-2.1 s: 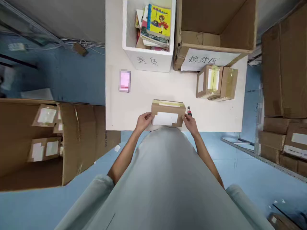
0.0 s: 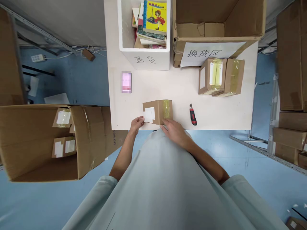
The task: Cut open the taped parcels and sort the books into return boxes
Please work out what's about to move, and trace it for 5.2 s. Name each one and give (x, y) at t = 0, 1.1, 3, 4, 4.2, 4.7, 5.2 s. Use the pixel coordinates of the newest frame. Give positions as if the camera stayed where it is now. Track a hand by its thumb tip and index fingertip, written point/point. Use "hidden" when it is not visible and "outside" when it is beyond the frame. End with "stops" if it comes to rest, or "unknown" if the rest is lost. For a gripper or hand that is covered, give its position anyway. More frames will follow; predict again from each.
small taped cardboard parcel with white labels: (158, 112) (169, 110) (170, 110) (161, 113) (158, 113) stops
red and black utility knife: (193, 115) (193, 115) (193, 115) (181, 115) (178, 114) (154, 118) (150, 118)
taped cardboard parcel with two white labels: (212, 77) (212, 77) (192, 74) stops
plain cardboard parcel with yellow tape: (234, 77) (234, 77) hidden (213, 73) stops
left hand: (146, 117)/(144, 117) (155, 106)/(153, 104) (185, 93)/(179, 85) (148, 117)/(148, 111) (144, 117)/(145, 113) (145, 120)/(145, 114) (146, 120)/(146, 115)

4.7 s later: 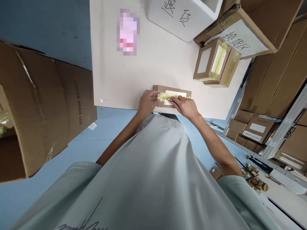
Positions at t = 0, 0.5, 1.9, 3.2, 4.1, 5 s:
small taped cardboard parcel with white labels: (172, 97) (172, 97) (179, 100) (172, 101) (179, 99) (179, 98)
red and black utility knife: (172, 100) (168, 99) (195, 105) (189, 105) (198, 97) (175, 108)
left hand: (159, 100)/(160, 93) (159, 100)/(160, 94) (164, 100)/(165, 93) (167, 98)/(155, 87) (171, 88)/(171, 83) (173, 94)/(173, 92)
right hand: (172, 102)/(172, 99) (169, 101)/(169, 97) (200, 107)/(196, 106) (192, 101)/(185, 104) (199, 97)/(194, 95) (175, 110)/(173, 102)

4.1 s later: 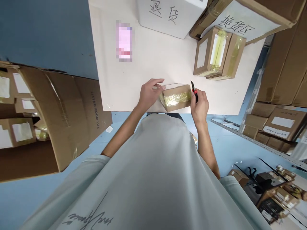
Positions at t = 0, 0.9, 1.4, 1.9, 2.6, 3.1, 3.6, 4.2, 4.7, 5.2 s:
red and black utility knife: (195, 92) (171, 106) (169, 107) (166, 102) (168, 108) (171, 112) (171, 112) (169, 111) (195, 109) (191, 107)
left hand: (165, 87)/(165, 81) (168, 92)/(168, 90) (167, 91)/(168, 90) (166, 91)/(167, 89) (166, 92)/(168, 91) (169, 94)/(168, 93) (168, 92)/(167, 91) (167, 91)/(168, 88) (191, 106)/(189, 102) (188, 105)/(188, 101)
right hand: (194, 92)/(191, 91) (170, 108)/(169, 100) (169, 109)/(169, 102) (168, 107)/(168, 101) (170, 112)/(169, 109) (173, 116)/(172, 113) (173, 115)/(171, 111) (176, 117)/(169, 108) (195, 111)/(191, 105) (192, 108)/(189, 103)

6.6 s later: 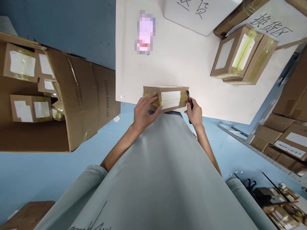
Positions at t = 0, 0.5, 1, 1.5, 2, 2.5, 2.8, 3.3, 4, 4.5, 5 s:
small taped cardboard parcel with white labels: (166, 98) (164, 96) (176, 95) (177, 95) (176, 96) (176, 97) (177, 97) (177, 96) (177, 96) (183, 96) (182, 96)
red and black utility knife: (190, 100) (189, 99) (192, 96) (168, 97) (167, 97) (194, 100) (175, 98) (168, 95) (203, 100) (215, 99) (198, 103)
left hand: (161, 106)/(159, 97) (153, 99)/(154, 92) (159, 95)/(159, 89) (160, 98)/(162, 90) (161, 98)/(162, 92) (161, 98)/(161, 90) (162, 97)/(161, 90) (161, 97)/(161, 89) (162, 97)/(161, 89) (168, 97)/(166, 90) (173, 97)/(169, 88)
right hand: (188, 101)/(186, 100) (189, 101)/(187, 98) (192, 100)/(191, 95) (169, 98)/(169, 96) (170, 99)/(166, 97) (195, 100)/(190, 99) (178, 100)/(176, 97) (170, 97)/(168, 94) (191, 99)/(188, 99) (209, 101)/(205, 99) (199, 101)/(193, 101)

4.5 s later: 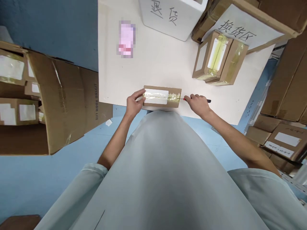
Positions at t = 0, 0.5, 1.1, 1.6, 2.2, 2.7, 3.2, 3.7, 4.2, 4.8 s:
small taped cardboard parcel with white labels: (162, 97) (161, 97) (166, 96) (185, 92) (177, 92) (177, 90) (176, 89) (176, 92) (176, 93) (178, 92)
red and black utility knife: (194, 100) (180, 104) (194, 106) (199, 104) (173, 102) (168, 99) (169, 99) (167, 100) (165, 108) (196, 105)
left hand: (146, 97)/(146, 91) (151, 98)/(148, 89) (176, 107)/(185, 85) (179, 110)/(175, 79) (170, 85)/(167, 82) (166, 84)/(168, 81) (167, 82)/(167, 80) (169, 85)/(167, 82) (167, 85)/(165, 82) (191, 103)/(191, 96)
right hand: (188, 101)/(186, 100) (180, 102)/(176, 102) (197, 103)/(190, 103) (199, 103)/(193, 102) (171, 104)/(171, 98) (166, 100)/(169, 93) (167, 100)/(169, 94) (165, 100)/(165, 96) (167, 113)/(165, 106) (196, 106)/(194, 101)

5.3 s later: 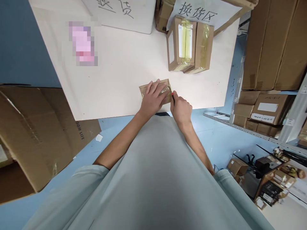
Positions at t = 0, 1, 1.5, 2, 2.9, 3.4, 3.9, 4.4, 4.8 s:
small taped cardboard parcel with white labels: (156, 93) (150, 95) (136, 96) (148, 91) (154, 94) (153, 90) stops
red and black utility knife: (173, 98) (190, 98) (182, 94) (183, 94) (183, 94) (183, 94) (183, 94) hidden hidden
left hand: (171, 99)/(172, 93) (156, 99)/(158, 88) (121, 108)/(118, 94) (126, 96)/(128, 90) (139, 106)/(136, 102) (138, 107)/(137, 100) (147, 103)/(151, 99) (138, 101)/(136, 90) (142, 96)/(141, 86)
right hand: (173, 99)/(173, 92) (189, 100)/(191, 95) (173, 91)/(173, 88) (169, 92)/(165, 94) (167, 91)/(164, 79) (166, 75)/(166, 71) (161, 98)/(159, 96) (170, 101)/(169, 88) (169, 101)/(167, 78)

